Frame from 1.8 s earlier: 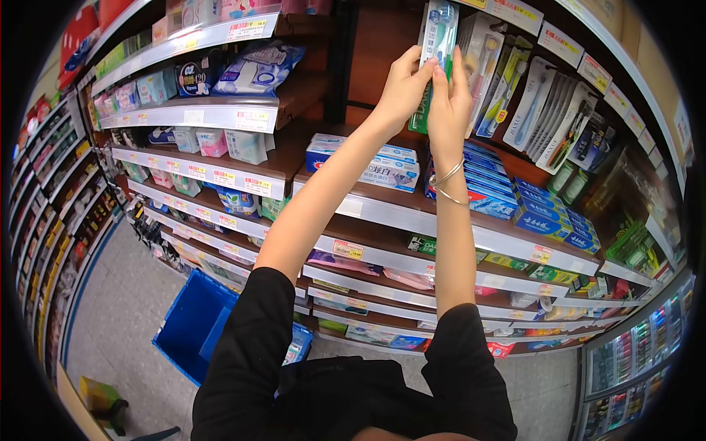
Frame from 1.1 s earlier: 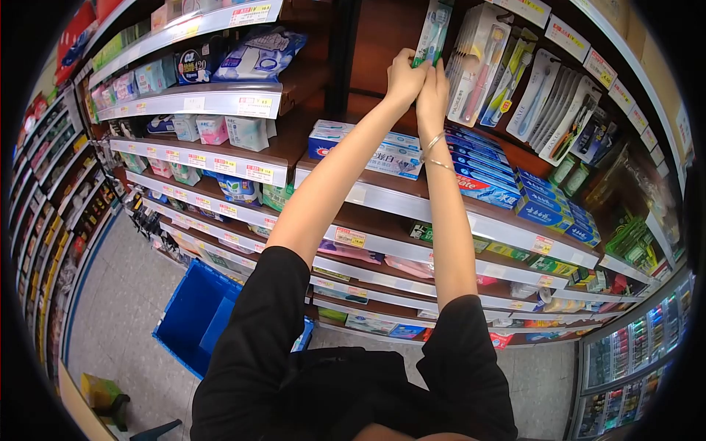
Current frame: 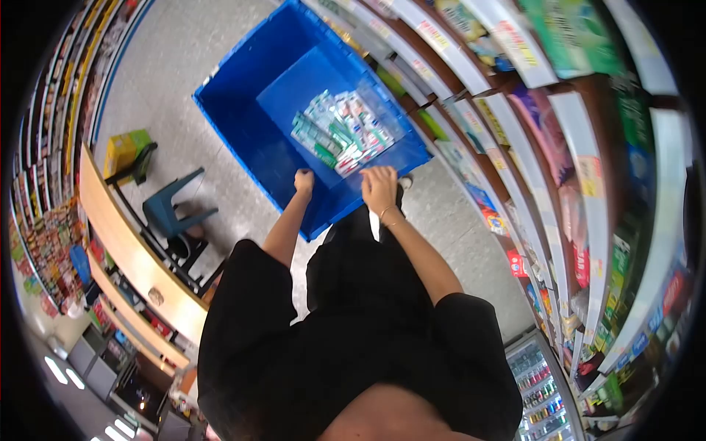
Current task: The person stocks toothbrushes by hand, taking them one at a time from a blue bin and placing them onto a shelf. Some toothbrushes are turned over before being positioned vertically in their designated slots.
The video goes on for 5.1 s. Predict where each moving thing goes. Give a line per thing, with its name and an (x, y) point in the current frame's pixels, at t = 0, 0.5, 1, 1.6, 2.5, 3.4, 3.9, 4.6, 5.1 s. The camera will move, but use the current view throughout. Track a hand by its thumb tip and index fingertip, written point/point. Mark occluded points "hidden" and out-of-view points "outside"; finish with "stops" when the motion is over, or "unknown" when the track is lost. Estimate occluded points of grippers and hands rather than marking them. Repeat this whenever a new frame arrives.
green toothbrush pack with teal brush: (312, 144) (312, 146) (310, 151) (524, 155) hidden hidden hidden hidden hidden
left hand: (308, 171)/(308, 168) (328, 157)/(323, 162) (321, 160)/(321, 163) (475, 225)/(485, 209) unknown
right hand: (366, 177)/(364, 174) (367, 178)/(364, 177) (368, 180)/(365, 180) (487, 234)/(491, 208) unknown

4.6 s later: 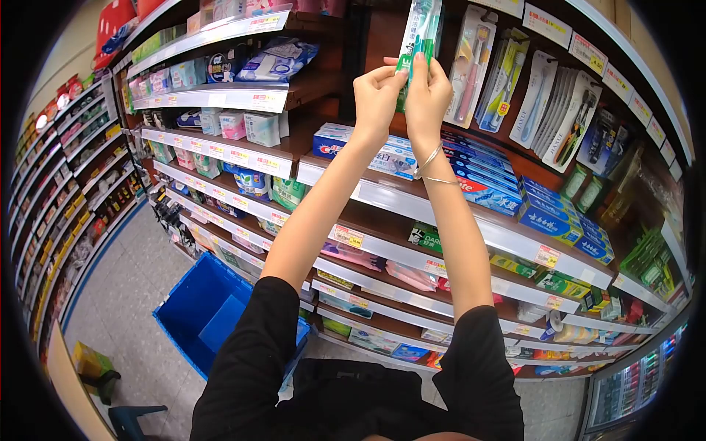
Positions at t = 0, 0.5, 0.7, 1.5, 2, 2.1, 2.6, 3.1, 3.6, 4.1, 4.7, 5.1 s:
green toothbrush pack with teal brush: (418, 42) (419, 39) (425, 40) (428, 68) (428, 68) (428, 68) (428, 68) (428, 68) (428, 68) (428, 68) (428, 68) hidden
green toothbrush pack with purple brush: hidden hidden hidden hidden hidden hidden (244, 358) (244, 358) (245, 355) (231, 321) (379, 158) (421, 65)
left hand: (405, 73)/(412, 74) (407, 73)/(415, 72) (412, 70)/(417, 70) (398, 109)/(393, 96) (266, 313)/(270, 312) (253, 337)/(256, 336) (244, 361)/(244, 369) (255, 355)/(256, 368) (257, 358)/(256, 366) (243, 326)/(236, 319) (375, 183)/(386, 178) (416, 77)/(427, 80)
right hand: (420, 54)/(404, 64) (421, 56)/(409, 64) (427, 56)/(415, 66) (413, 126)/(429, 113) (293, 302)/(288, 297) (280, 324)/(275, 320) (273, 351)/(271, 351) (276, 351)/(272, 351) (276, 351)/(272, 351) (269, 335)/(266, 333) (386, 156)/(391, 135) (421, 44)/(431, 42)

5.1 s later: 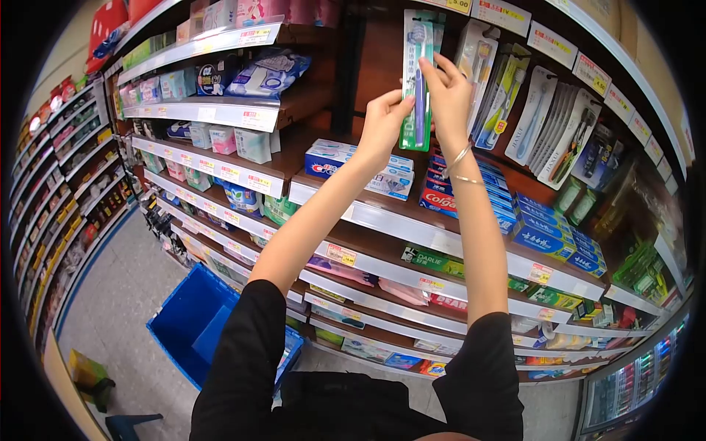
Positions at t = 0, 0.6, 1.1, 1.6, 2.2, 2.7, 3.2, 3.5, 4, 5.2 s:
green toothbrush pack with teal brush: hidden hidden hidden hidden (239, 360) (241, 366) (241, 370) (237, 365) (246, 298) (424, 70)
left hand: (414, 98)/(424, 100) (413, 82)/(416, 83) (393, 138)/(392, 114) (271, 342)/(270, 332) (247, 376)/(249, 379) (255, 365)/(257, 377) (249, 374)/(251, 378) (243, 372)/(248, 374) (252, 324)/(259, 323) (419, 96)/(428, 107)
right hand: (420, 63)/(429, 58) (424, 52)/(433, 52) (412, 107)/(435, 91) (285, 312)/(280, 301) (269, 370)/(264, 368) (270, 371)/(266, 370) (269, 370)/(266, 371) (268, 371)/(265, 371) (253, 307)/(251, 294) (426, 56)/(420, 57)

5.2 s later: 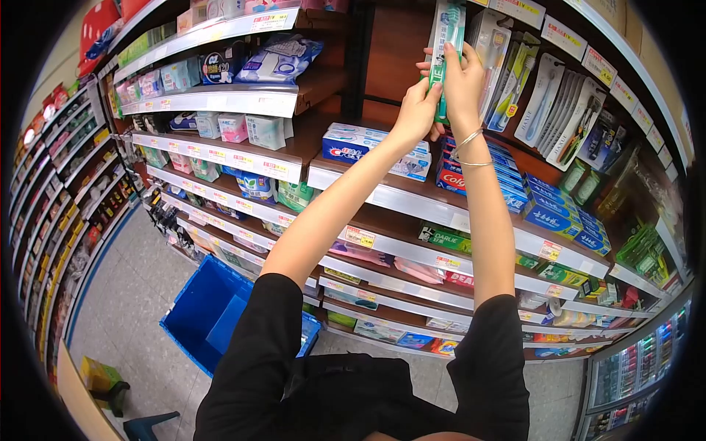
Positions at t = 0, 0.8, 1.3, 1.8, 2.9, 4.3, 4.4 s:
green toothbrush pack with teal brush: (447, 57) (427, 68) (427, 68) (427, 68) hidden hidden hidden
left hand: (440, 82)/(447, 92) (366, 191)/(377, 154) (240, 371)/(292, 319) (116, 397)/outside (236, 326)/(240, 345) (271, 348)/(266, 354) (264, 351)/(262, 357)
right hand: (447, 44)/(439, 44) (463, 188)/(488, 143) (472, 380)/(470, 393) outside (272, 310)/(276, 319) (286, 348)/(284, 348) (284, 348)/(284, 348)

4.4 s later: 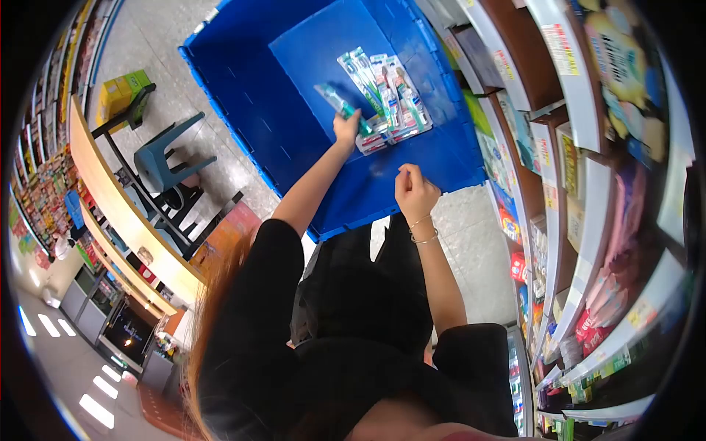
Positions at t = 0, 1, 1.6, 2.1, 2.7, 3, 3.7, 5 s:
green toothbrush pack with blue brush: (356, 77) (356, 77) (356, 77) (356, 77) (356, 77) (356, 77) (358, 80) (622, 413)

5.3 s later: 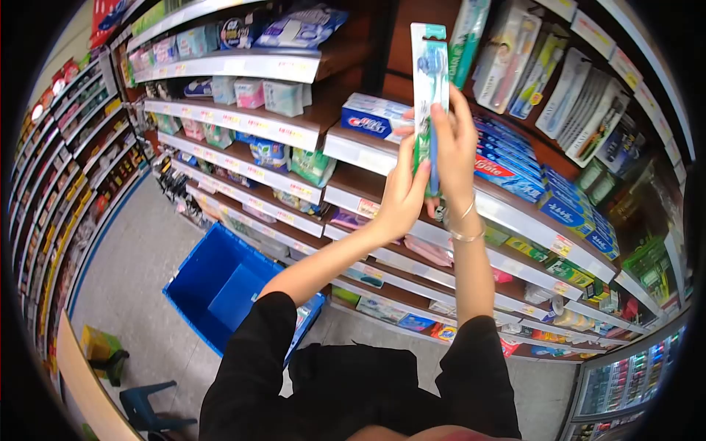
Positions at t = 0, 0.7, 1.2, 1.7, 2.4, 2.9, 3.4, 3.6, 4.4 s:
green toothbrush pack with blue brush: (430, 108) (470, 37) (470, 36) (465, 41) (470, 48) stops
left hand: (428, 163)/(426, 135) (474, 65)/(474, 52) (469, 65)/(470, 52) (461, 70)/(459, 59) (406, 132)/(405, 114) (280, 327)/(283, 324) (274, 334)/(275, 337) (279, 321)/(278, 323) (276, 311)/(275, 317)
right hand: (437, 105)/(436, 82) (484, 18)/(478, 9) (483, 22)/(485, 18) (471, 28)/(485, 25) (441, 130)/(470, 103) (298, 302)/(297, 307) (290, 325)/(291, 328) stops

